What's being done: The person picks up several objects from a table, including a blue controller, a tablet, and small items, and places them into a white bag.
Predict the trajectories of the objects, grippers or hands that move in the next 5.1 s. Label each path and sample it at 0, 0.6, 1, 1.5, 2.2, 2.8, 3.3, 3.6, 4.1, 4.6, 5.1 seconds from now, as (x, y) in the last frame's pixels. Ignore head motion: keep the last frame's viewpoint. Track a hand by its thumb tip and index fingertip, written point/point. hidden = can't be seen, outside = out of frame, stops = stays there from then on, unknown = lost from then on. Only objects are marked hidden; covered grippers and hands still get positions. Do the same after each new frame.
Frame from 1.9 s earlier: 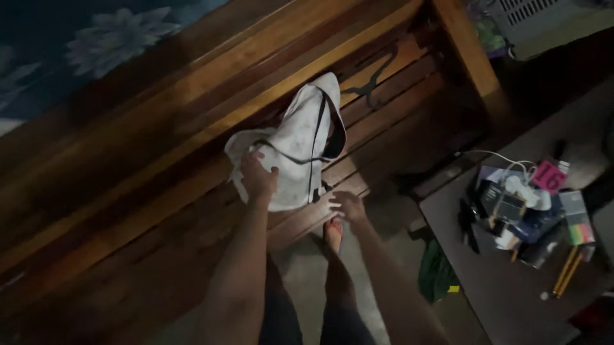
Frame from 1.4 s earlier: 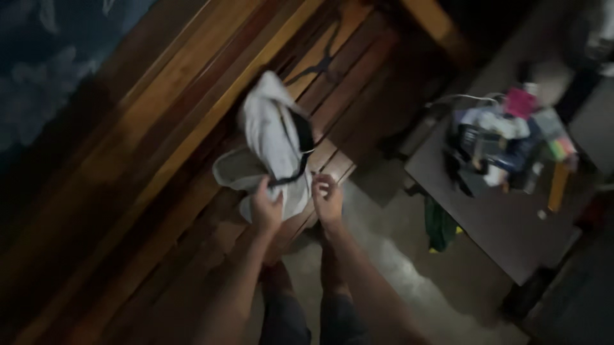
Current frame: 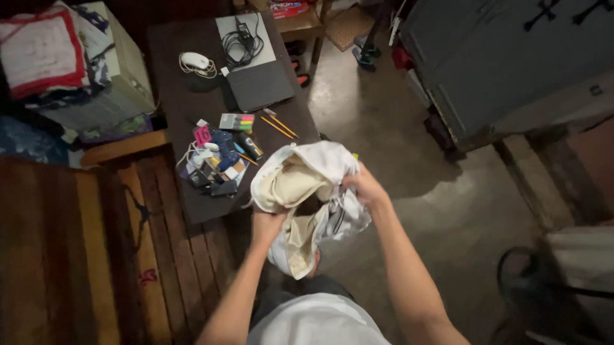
white bag with cream lining: (309, 201) (301, 146) (292, 132) (289, 124) (291, 120) (290, 116) stops
blue game controller: (224, 150) (224, 150) (224, 150) (224, 150) (224, 150) (222, 142) (238, 131) (276, 118) (285, 118) (284, 121) (296, 132)
left hand: (288, 207)/(282, 206) (274, 128)/(271, 138) (261, 115)/(259, 116) (285, 158)/(286, 143) (231, 170)/(223, 160) (211, 169)/(204, 160) (209, 170)/(210, 170) (250, 134)/(249, 132) (229, 166)/(226, 167) (290, 160)/(279, 148) (291, 156)/(275, 133)
right hand: (345, 185)/(335, 160) (328, 103)/(333, 87) (311, 137)/(333, 121) (318, 157)/(318, 160) (296, 145)/(307, 129) (218, 156)/(238, 146) (240, 141)/(255, 138) (274, 129)/(284, 124) (283, 128)/(291, 124) (284, 128)/(298, 120) (295, 147)/(299, 146)

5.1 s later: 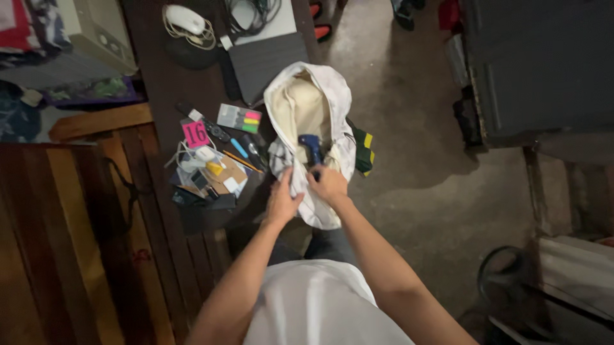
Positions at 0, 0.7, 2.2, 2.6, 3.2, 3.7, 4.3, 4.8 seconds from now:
white bag with cream lining: (310, 139) (297, 135) (307, 149) (316, 161) (308, 160) (304, 159) (303, 149) (303, 149)
blue game controller: (312, 153) (303, 169) stops
glass perfume bottle with black cap: (201, 180) (201, 180) (288, 137) (319, 131) (309, 126) hidden hidden hidden
dark gray box sleeve: (223, 202) hidden hidden hidden hidden hidden hidden (204, 204)
left hand: (303, 192)/(287, 163) (192, 198)/(189, 195) (297, 148)/(295, 141) (331, 142)/(331, 128) (307, 127)/(313, 123) (306, 147)/(305, 136) (215, 203)/(199, 190) (198, 201)/(165, 190)
right hand: (309, 174)/(314, 170) (222, 171)/(223, 165) (318, 129)/(319, 119) (317, 165)/(317, 158) (323, 164)/(323, 154) (321, 163)/(319, 156) (277, 164)/(270, 145) (217, 213)/(212, 206)

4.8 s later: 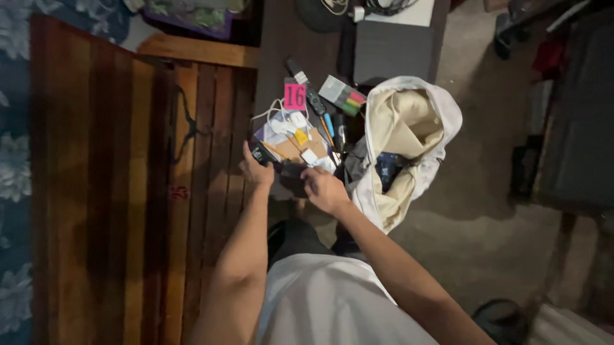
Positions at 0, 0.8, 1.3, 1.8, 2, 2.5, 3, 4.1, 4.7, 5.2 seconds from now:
white bag with cream lining: (403, 149) (403, 149) (403, 149) (403, 149) (403, 149) (398, 159) (403, 162) (402, 145) stops
small black printed box: (261, 153) (247, 169) (316, 163) (373, 172) (381, 174) (375, 126) (428, 137) hidden hidden hidden
dark gray box sleeve: (291, 171) (290, 178) (353, 182) (405, 197) (411, 193) (406, 127) (436, 146) hidden hidden hidden
left hand: (270, 163)/(244, 142) (255, 168)/(232, 160) (319, 163)/(320, 148) (391, 174)/(385, 164) (398, 179)/(392, 166) (391, 134)/(381, 110) (423, 140)/(441, 133) (299, 167)/(297, 161) (303, 134)/(298, 115) (304, 129)/(296, 106)
right hand: (308, 185)/(305, 177) (294, 190)/(300, 165) (349, 197)/(360, 168) (389, 209)/(409, 181) (399, 208)/(413, 178) (429, 147)/(439, 139) (426, 181)/(425, 175) (393, 142)/(408, 118) (351, 175)/(350, 160) (356, 178)/(355, 168)

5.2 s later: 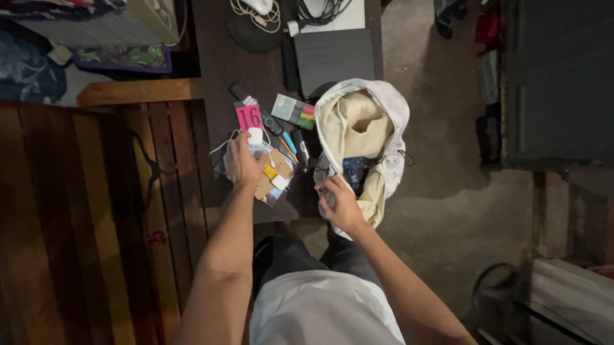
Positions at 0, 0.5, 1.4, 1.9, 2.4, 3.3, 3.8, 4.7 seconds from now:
small brown notepad: (272, 176) (272, 176) (272, 176) (272, 176) (265, 172) (255, 172) (231, 188) (368, 183)
yellow glue bottle: (270, 172) (270, 172) (271, 156) (287, 159) (291, 153) stops
white earbuds case: (254, 136) (257, 138) (244, 167) (256, 165) stops
orange pencil: (240, 180) (240, 180) (240, 180) (240, 180) (240, 180) (241, 161) (269, 167) (274, 163)
left hand: (263, 155)/(250, 134) (267, 148)/(249, 134) (248, 177)/(234, 162) (265, 190)/(264, 194) (263, 189)/(260, 201) (251, 189)/(257, 189) (214, 192)/(213, 186) (362, 184)/(372, 177)
right hand: (323, 196)/(319, 187) (316, 197)/(312, 188) (272, 165)/(278, 156) (292, 165)/(289, 164) (291, 189)/(294, 186) (261, 197)/(242, 180) (274, 188)/(269, 168) (393, 182)/(379, 177)

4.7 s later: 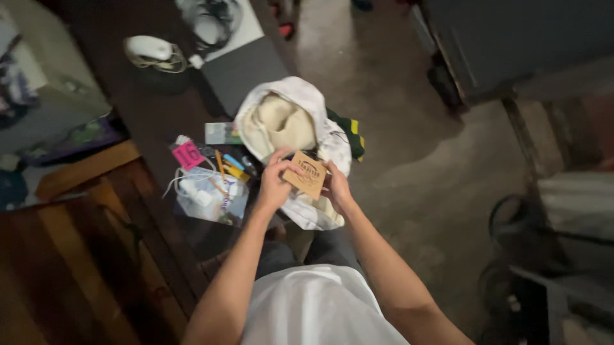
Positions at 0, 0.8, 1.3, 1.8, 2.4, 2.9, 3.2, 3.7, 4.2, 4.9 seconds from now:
white bag with cream lining: (293, 149) (299, 151) (303, 153) (299, 148) (299, 148) (299, 148) (299, 148) (299, 148) (301, 152) (313, 155)
small brown notepad: (305, 174) (294, 166) (314, 167) (306, 171) (306, 171) (306, 171) (306, 171) (306, 171) (306, 171) hidden
blue and white spiral notebook: (211, 196) (211, 196) (211, 196) (211, 196) (216, 196) (218, 193) (208, 204) (182, 243) (213, 176) (313, 146)
left hand: (293, 177)/(298, 168) (282, 165)/(284, 149) (319, 174)/(304, 144) (227, 216)/(218, 214) (206, 207)/(199, 210) (207, 209)/(201, 211) (193, 211)/(176, 205) (157, 243)/(145, 237) (194, 197)/(173, 187) (315, 162)/(299, 157)
right hand: (331, 164)/(319, 165) (324, 188)/(324, 182) (320, 195)/(339, 166) (268, 191)/(270, 186) (239, 223)/(229, 203) (236, 220)/(230, 204) (228, 219)/(215, 203) (233, 215)/(224, 208) (324, 171)/(350, 155) (344, 183)/(349, 168)

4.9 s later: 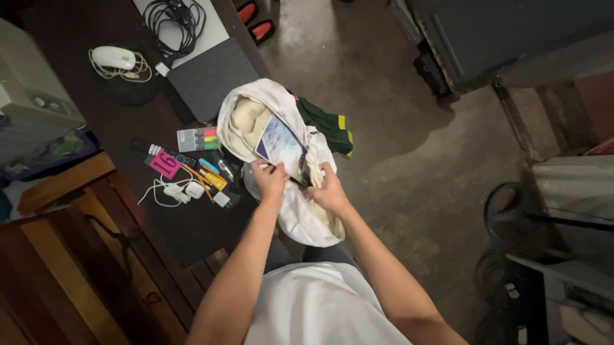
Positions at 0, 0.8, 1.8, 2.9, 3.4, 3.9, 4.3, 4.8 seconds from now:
white bag with cream lining: (283, 158) (273, 164) (270, 156) (271, 151) stops
blue game controller: hidden hidden (264, 169) (284, 166) (284, 166) (284, 166) (284, 166) hidden
blue and white spiral notebook: (282, 149) (282, 162) (279, 153) (279, 153) (279, 153) (279, 153) (279, 153) hidden
left hand: (283, 166)/(268, 161) (269, 191)/(261, 181) (265, 177)/(262, 165) (264, 173)/(263, 166) (217, 220)/(211, 204) (212, 227)/(206, 208) (204, 200)/(202, 196) (209, 167)/(204, 162)
right hand: (312, 186)/(316, 171) (306, 187)/(310, 172) (307, 175)/(312, 164) (311, 180)/(317, 155) (241, 186)/(239, 176) (221, 190)/(231, 164) (213, 186)/(226, 184) (260, 138)/(246, 111)

